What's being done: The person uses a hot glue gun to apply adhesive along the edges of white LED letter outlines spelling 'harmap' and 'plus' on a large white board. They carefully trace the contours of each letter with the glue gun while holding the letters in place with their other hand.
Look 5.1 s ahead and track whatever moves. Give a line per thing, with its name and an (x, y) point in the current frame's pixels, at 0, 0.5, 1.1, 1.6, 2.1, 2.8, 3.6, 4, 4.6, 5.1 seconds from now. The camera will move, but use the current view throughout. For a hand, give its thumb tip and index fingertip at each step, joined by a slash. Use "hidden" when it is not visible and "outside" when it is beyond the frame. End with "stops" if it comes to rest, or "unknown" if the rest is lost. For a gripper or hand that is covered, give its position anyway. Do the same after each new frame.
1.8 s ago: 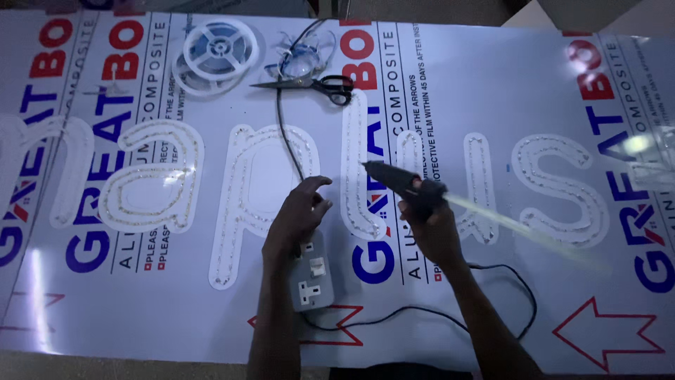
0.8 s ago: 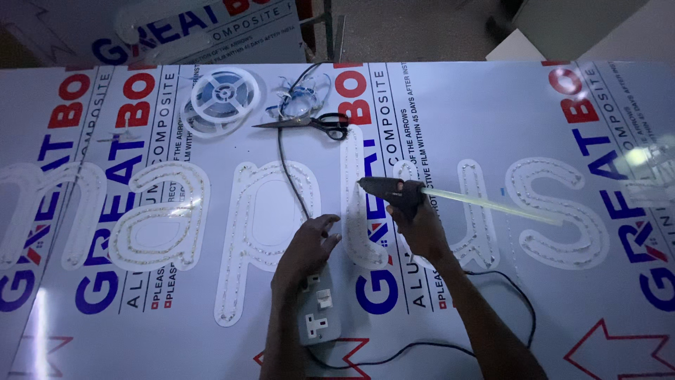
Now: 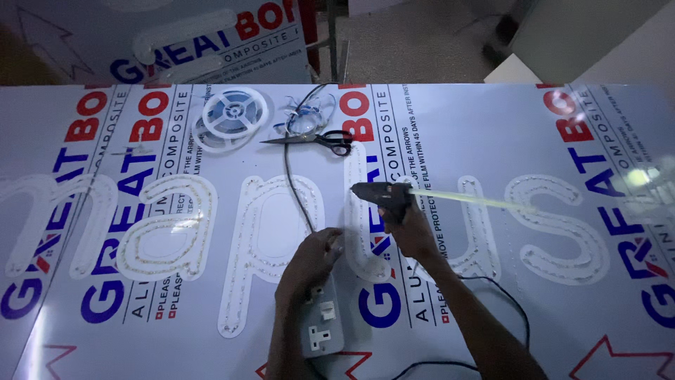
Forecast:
black hot glue gun: (386, 196) (384, 188) (389, 196) (407, 181) (398, 162) (389, 152) (394, 151) (405, 157) (416, 227) (420, 270)
black-handled scissors: (315, 138) (315, 138) (315, 138) (315, 138) (311, 123) stops
left hand: (345, 248)/(347, 231) (341, 247)/(345, 230) (342, 246)/(348, 233) (347, 193)/(351, 187) (333, 153)/(336, 131) (336, 161)/(337, 139) (333, 160)/(334, 144) (327, 157)/(329, 155) (312, 250)/(315, 244) (297, 234)/(301, 231)
right hand: (383, 205)/(387, 209) (379, 198)/(389, 204) (382, 209)/(391, 194) (395, 195)/(401, 192) (392, 171)/(387, 171) (384, 161)/(389, 158) (389, 164)/(394, 171) (397, 172)/(406, 174) (404, 240)/(410, 240) (413, 285)/(416, 284)

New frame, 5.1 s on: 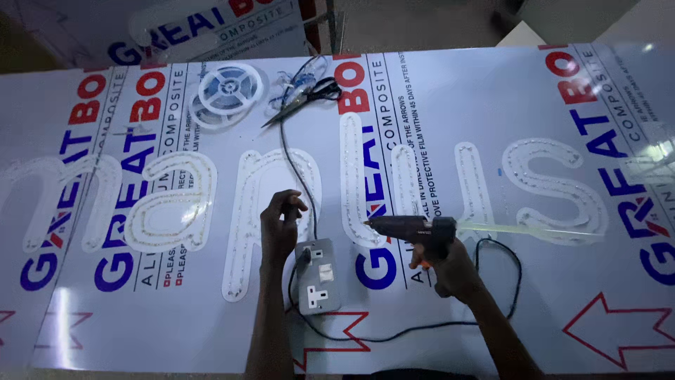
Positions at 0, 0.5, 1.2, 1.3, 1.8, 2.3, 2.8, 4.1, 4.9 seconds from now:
black hot glue gun: (418, 230) (408, 219) (396, 194) (399, 193) (415, 193) (412, 231) (413, 236) (436, 235) (432, 247)
left hand: (295, 199)/(299, 196) (307, 199)/(311, 197) (305, 200)/(308, 200) (304, 199)/(308, 199) (293, 197)/(293, 187) (291, 196)/(295, 193) (295, 196)/(298, 193) (275, 196)/(279, 193) (347, 286)/(292, 271)
right hand: (411, 245)/(414, 245) (404, 237)/(408, 236) (386, 207)/(398, 205) (393, 208)/(400, 209) (407, 206)/(409, 203) (406, 247)/(411, 243) (405, 249)/(413, 246) (428, 256)/(430, 249) (425, 266)/(435, 260)

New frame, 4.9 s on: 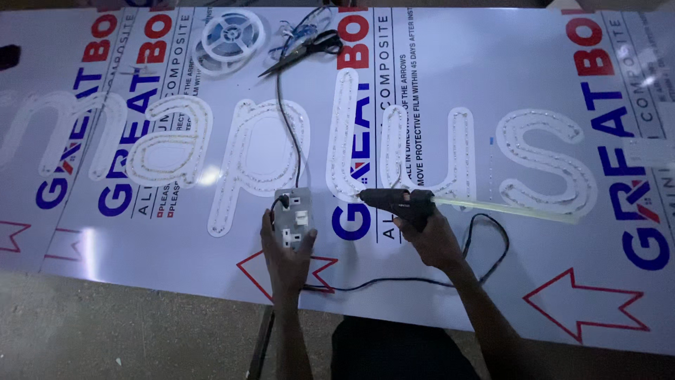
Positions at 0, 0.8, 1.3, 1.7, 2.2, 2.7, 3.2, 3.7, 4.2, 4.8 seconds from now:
black hot glue gun: (403, 204) (405, 201) (401, 199) (403, 196) (461, 173) (505, 216) (470, 186) (444, 169) (441, 171) (436, 160)
grey double power socket: (293, 218) (294, 217) (296, 221) (297, 222) (275, 232) stops
left hand: (314, 229)/(266, 211) (322, 234)/(266, 211) (325, 240)/(270, 219) (323, 237)/(271, 225) (301, 244)/(254, 237) (390, 230)/(387, 221) (389, 182)/(387, 159) (377, 169)/(377, 157) (343, 145)/(342, 136) (336, 145)/(334, 138)
right hand: (392, 220)/(405, 217) (394, 218)/(410, 205) (396, 219)/(409, 210) (393, 217)/(409, 204) (445, 211)/(450, 194) (490, 232)/(494, 225) (457, 197)/(462, 195) (430, 188)/(450, 184) (429, 186)/(450, 185) (425, 168)/(443, 170)

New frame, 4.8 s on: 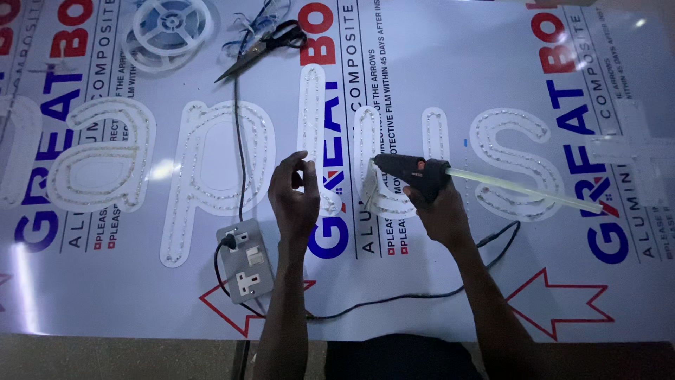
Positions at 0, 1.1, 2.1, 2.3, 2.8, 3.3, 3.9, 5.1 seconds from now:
black hot glue gun: (417, 173) (410, 147) (407, 124) (413, 128) (423, 132) (413, 137) (422, 172) (413, 194)
left hand: (309, 163)/(307, 155) (311, 163)/(308, 152) (310, 163)/(306, 151) (311, 164)/(306, 150) (316, 164)/(310, 152) (316, 164)/(313, 152) (318, 165)/(320, 160) (320, 164)/(323, 160)
right hand: (406, 183)/(424, 183) (395, 165)/(413, 160) (393, 138)/(406, 143) (402, 141)/(416, 144) (410, 143)/(417, 147) (400, 154)/(419, 152) (413, 189)/(427, 185) (405, 211)/(417, 204)

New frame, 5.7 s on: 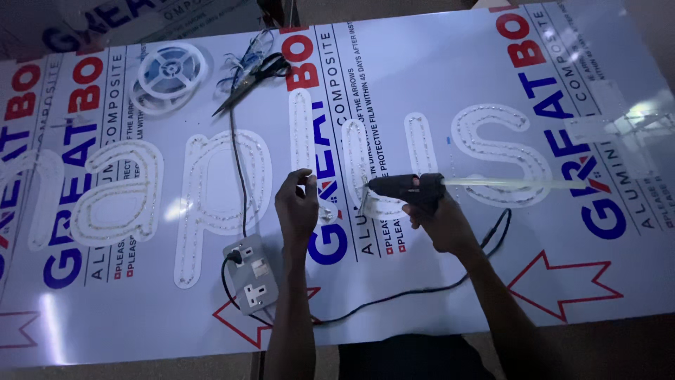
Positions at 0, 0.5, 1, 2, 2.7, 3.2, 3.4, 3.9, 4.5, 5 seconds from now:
black hot glue gun: (411, 190) (436, 212) (435, 226) (443, 216) (428, 211) (429, 211) (432, 213) (474, 213) (474, 213) (470, 205)
left hand: (312, 176)/(313, 173) (319, 178)/(321, 175) (376, 209)/(371, 194) (369, 211)/(373, 203) (356, 192)/(363, 185) (345, 191)/(356, 181) (359, 188)/(362, 182) (357, 194)/(367, 182) (364, 192)/(366, 181) (365, 192)/(366, 181)
right hand: (406, 207)/(412, 202) (427, 236)/(438, 224) (427, 243)/(436, 238) (437, 236)/(447, 223) (420, 232)/(428, 223) (417, 225)/(430, 223) (422, 230)/(437, 228) (465, 234)/(467, 222) (463, 228)/(474, 216) (460, 219)/(469, 221)

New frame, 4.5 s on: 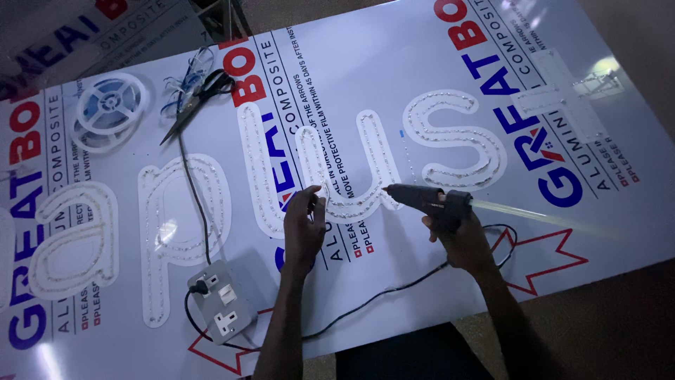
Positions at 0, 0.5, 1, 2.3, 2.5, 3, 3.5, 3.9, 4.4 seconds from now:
right hand: (425, 219)/(434, 206) (420, 211)/(430, 211) (421, 211)/(430, 203) (429, 234)/(439, 219) (434, 226)/(444, 222) (425, 232)/(431, 222) (417, 228)/(427, 225) (411, 225)/(424, 211) (420, 225)/(434, 216)

